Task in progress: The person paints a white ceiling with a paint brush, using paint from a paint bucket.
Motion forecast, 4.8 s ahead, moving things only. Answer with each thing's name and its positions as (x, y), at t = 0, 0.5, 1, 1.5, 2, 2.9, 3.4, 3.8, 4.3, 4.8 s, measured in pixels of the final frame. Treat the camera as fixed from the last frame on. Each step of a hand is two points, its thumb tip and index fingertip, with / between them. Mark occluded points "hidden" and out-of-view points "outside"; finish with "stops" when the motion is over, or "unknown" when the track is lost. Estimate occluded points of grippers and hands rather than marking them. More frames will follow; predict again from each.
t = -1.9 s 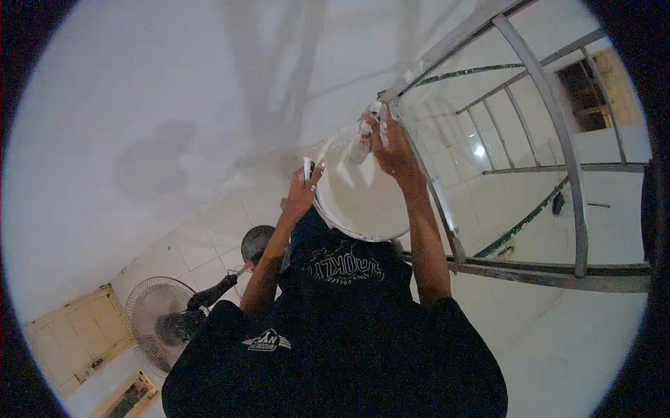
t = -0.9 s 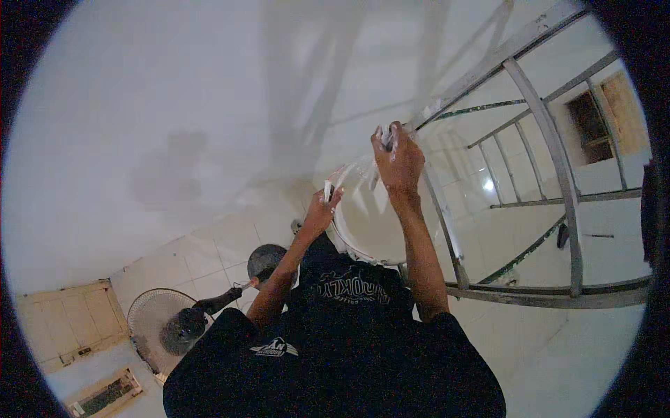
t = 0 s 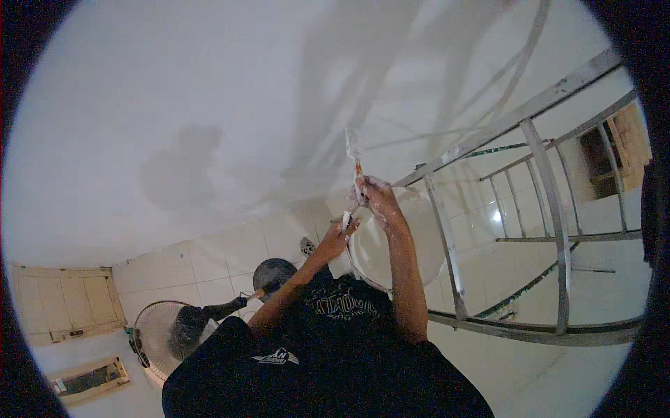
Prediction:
paint brush: (356, 160) (329, 150) (309, 167) (310, 128) (321, 154) (311, 132) (329, 155) (302, 133) (316, 140) (320, 162)
right hand: (361, 177)/(358, 180) (329, 157)/(327, 169) (307, 171)/(309, 178) (318, 149)/(323, 152) (321, 164)/(328, 168) (313, 149)/(316, 157) (331, 170)/(336, 171) (307, 151)/(312, 160) (317, 153)/(318, 165) (322, 167)/(327, 170)

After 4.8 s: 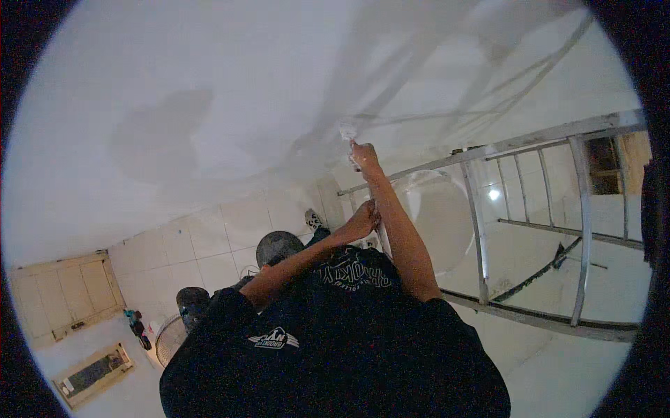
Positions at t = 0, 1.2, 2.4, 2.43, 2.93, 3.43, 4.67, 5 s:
paint brush: (350, 136) (426, 221) (435, 197) (433, 194) (415, 164) (445, 174) (400, 146) (389, 143)
right hand: (352, 142)/(356, 145) (434, 238)/(438, 234) (445, 189)/(443, 181) (445, 184)/(444, 175) (420, 146)/(418, 136) (448, 156)/(453, 158) (445, 152)/(438, 151) (426, 167)/(413, 158)

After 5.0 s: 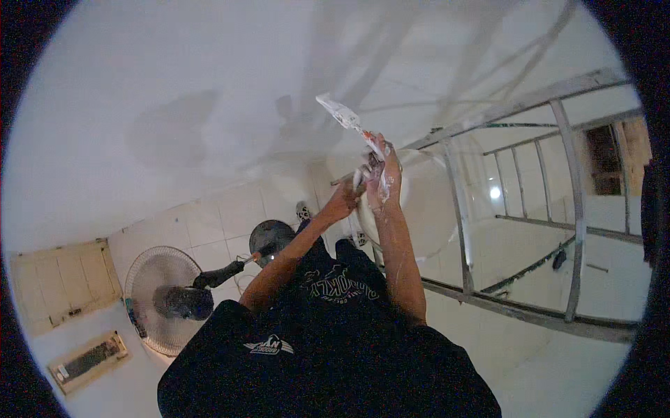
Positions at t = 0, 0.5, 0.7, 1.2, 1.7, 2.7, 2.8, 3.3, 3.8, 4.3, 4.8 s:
paint brush: (350, 121) (339, 140) (330, 141) (325, 120) (322, 118) (330, 110) (344, 123) (315, 107) (320, 115) (319, 141) (298, 110)
white paint bucket: (412, 207) (437, 210) (440, 212) (440, 214) (439, 210) (440, 209) (446, 214) (439, 211) (448, 216) (448, 217) (435, 209)
left hand: (363, 192)/(365, 186) (401, 194)/(400, 185) (409, 194)/(406, 188) (414, 194)/(411, 190) (411, 192)/(407, 188) (416, 192)/(412, 190) (417, 194)/(413, 190) (410, 192)/(406, 187) (418, 197)/(412, 188) (419, 198)/(413, 188) (412, 192)/(407, 188)
right hand: (388, 143)/(376, 136) (337, 160)/(331, 159) (328, 155)/(325, 163) (328, 131)/(325, 144) (329, 129)/(326, 141) (337, 134)/(338, 132) (343, 143)/(344, 135) (317, 125)/(316, 138) (313, 140)/(317, 129) (311, 150)/(317, 156) (303, 133)/(305, 138)

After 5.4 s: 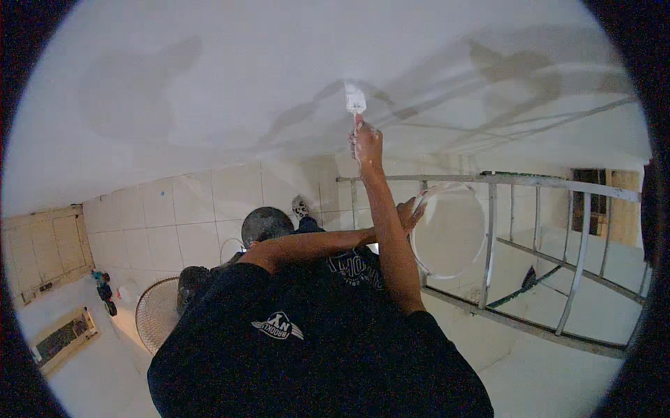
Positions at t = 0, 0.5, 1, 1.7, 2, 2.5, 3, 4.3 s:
paint brush: (356, 104) (361, 126) (369, 107) (353, 101) (352, 129) (354, 101) (352, 107) (444, 223)
left hand: (425, 208)/(417, 203) (429, 211)/(425, 202) (432, 216)/(431, 200) (426, 207)/(422, 199) (426, 209)/(425, 196) (425, 208)/(421, 198) (427, 203)/(423, 193) (418, 205)/(413, 199)
right hand: (354, 123)/(353, 129) (358, 134)/(355, 144) (375, 129)/(370, 139) (352, 126)/(351, 124) (353, 137)/(351, 148) (354, 123)/(348, 128) (351, 122)/(347, 128) (450, 224)/(454, 221)

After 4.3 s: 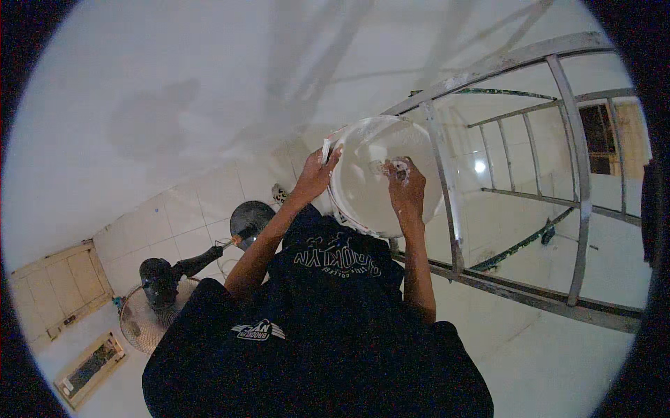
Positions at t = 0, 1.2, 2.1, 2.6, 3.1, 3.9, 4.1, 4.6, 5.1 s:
paint brush: (385, 167) (386, 128) (378, 100) (390, 122) (353, 113) (362, 71) (342, 79) (300, 84) (303, 64)
left hand: (341, 153)/(340, 149) (338, 151)/(335, 155) (339, 151)/(337, 155) (337, 155)/(338, 148) (338, 150)/(337, 151) (341, 152)/(339, 152) (337, 153)/(337, 154) (340, 162)/(340, 162) (340, 160)/(338, 165)
right hand: (392, 167)/(399, 163) (387, 113)/(399, 95) (381, 76)/(390, 60) (388, 94)/(402, 86) (345, 80)/(365, 71) (398, 69)/(394, 71) (389, 86)/(381, 84) (345, 98)/(339, 91) (312, 80)/(307, 87)

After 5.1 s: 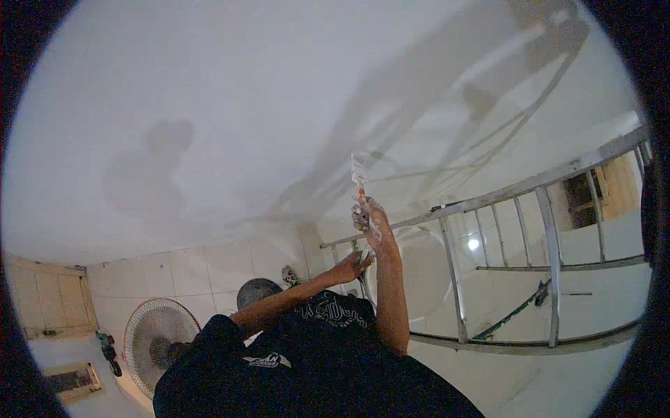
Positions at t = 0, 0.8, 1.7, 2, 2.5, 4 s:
paint brush: (359, 181) (364, 160) (370, 160) (371, 150) (365, 168) (363, 146)
right hand: (366, 197)/(359, 201) (368, 175)/(370, 180) (372, 178)/(373, 180) (378, 165)/(373, 176) (366, 189)/(368, 195) (373, 164)/(367, 171)

